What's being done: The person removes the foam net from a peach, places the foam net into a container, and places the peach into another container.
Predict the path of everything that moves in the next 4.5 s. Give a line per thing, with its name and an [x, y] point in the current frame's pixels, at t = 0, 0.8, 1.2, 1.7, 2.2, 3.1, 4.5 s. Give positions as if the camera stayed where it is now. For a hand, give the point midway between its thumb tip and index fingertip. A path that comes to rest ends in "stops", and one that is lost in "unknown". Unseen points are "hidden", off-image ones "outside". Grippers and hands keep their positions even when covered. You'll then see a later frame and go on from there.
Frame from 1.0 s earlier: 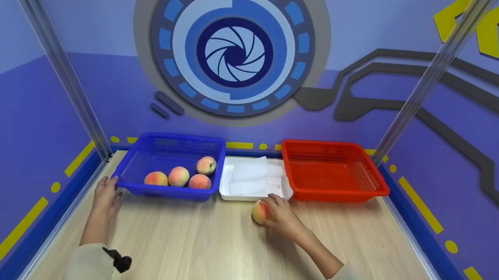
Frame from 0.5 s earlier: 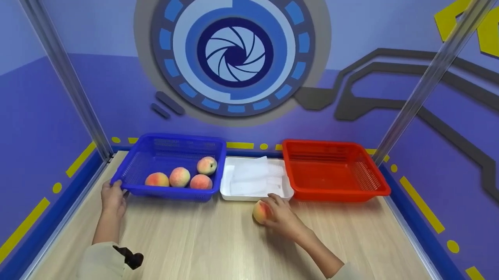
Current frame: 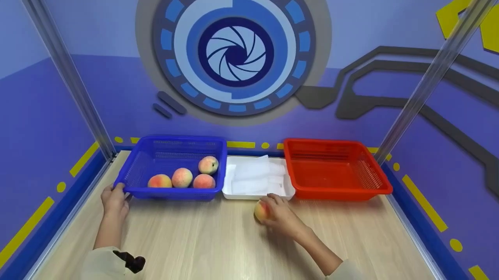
yellow-pink peach: [264, 212] [263, 212] [260, 211] [257, 207] [251, 200] [231, 191] [196, 163]
right hand: [265, 212] [263, 213] [261, 214] [257, 210] [251, 203] [232, 192] [197, 166]

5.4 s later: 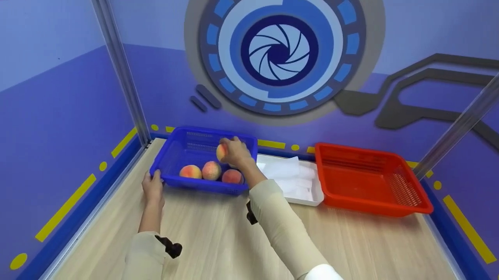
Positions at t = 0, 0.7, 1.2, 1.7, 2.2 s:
yellow-pink peach: [225, 152] [218, 154] [214, 163] [216, 167] hidden
right hand: [224, 155] [220, 156] [215, 164] [218, 168] unknown

